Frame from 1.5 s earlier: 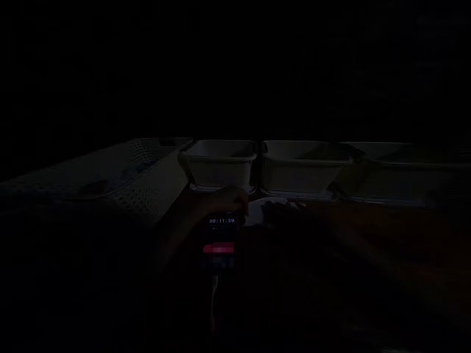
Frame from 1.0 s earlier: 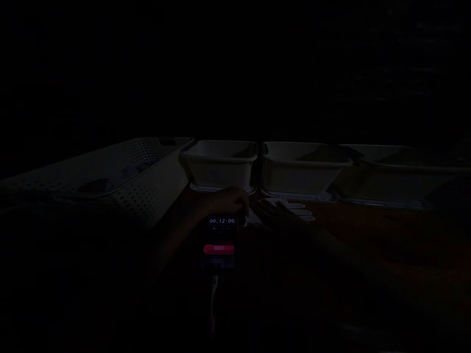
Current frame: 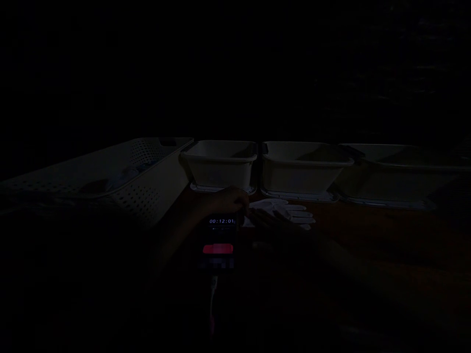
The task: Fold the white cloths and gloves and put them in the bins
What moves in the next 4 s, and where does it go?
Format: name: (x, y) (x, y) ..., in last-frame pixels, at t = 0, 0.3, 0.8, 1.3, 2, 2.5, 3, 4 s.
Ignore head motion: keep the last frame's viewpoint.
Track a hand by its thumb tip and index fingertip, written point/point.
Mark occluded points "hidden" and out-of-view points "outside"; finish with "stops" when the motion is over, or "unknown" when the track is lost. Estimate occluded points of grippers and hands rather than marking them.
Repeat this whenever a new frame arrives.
right hand: (254, 244)/(250, 214) (262, 234)/(255, 213) (290, 198)/(284, 196) (292, 201)/(290, 202) (291, 202)/(288, 201) (295, 203)/(294, 203) (277, 204)/(282, 205) (304, 201)/(299, 200)

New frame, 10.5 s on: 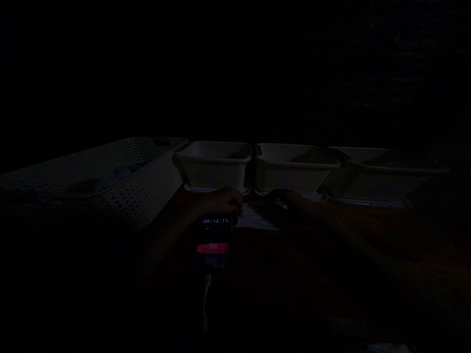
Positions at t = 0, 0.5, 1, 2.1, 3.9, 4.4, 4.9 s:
white glove: (263, 215) (261, 218) (251, 215) (264, 194) (254, 216) (257, 216) (265, 215)
left hand: (235, 207)/(241, 215) (238, 206)/(244, 213) (250, 215)/(258, 202) (239, 194)/(246, 194) (232, 203)/(245, 210) stops
right hand: (274, 208)/(265, 203) (270, 209)/(265, 204) (266, 217)/(257, 210) (286, 189)/(286, 192) unknown

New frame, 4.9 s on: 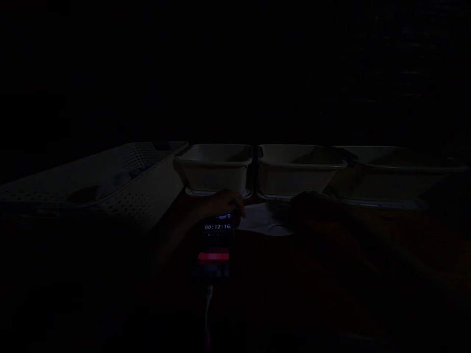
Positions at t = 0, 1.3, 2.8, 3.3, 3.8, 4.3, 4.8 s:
white glove: (268, 219) (270, 220) (265, 221) (269, 221) (261, 218) (268, 217) (257, 214)
right hand: (299, 212)/(294, 215) (288, 208)/(286, 206) unknown

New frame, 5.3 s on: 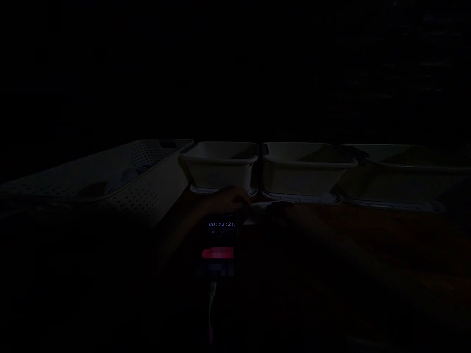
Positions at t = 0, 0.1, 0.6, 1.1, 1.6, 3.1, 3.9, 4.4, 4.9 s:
white glove: (259, 211) (259, 208) (257, 203) (265, 207) (265, 208) (266, 195) (258, 197) (286, 168) (408, 155)
left hand: (243, 205)/(253, 208) (251, 203)/(259, 202) (249, 205)/(256, 202) (246, 201)/(260, 200) (247, 198)/(261, 199) (252, 195)/(251, 185) (243, 194)/(252, 191) (269, 180)/(283, 166) (365, 169)/(376, 151)
right hand: (275, 220)/(272, 219) (274, 220)/(272, 213) (267, 215)/(268, 203) (268, 221)/(260, 198) (266, 223)/(259, 199) (271, 205)/(263, 203) (274, 201)/(270, 204) (302, 172)/(294, 171) (454, 160)/(424, 166)

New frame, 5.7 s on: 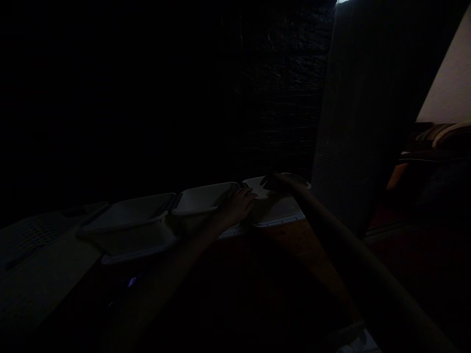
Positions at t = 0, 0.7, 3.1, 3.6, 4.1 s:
white fabric piece: hidden hidden (6, 270) outside outside
left hand: (254, 205)/(258, 196) (218, 218)/(224, 205) (6, 285)/(27, 269) unknown
right hand: (266, 186)/(265, 184) (248, 210)/(243, 207) unknown

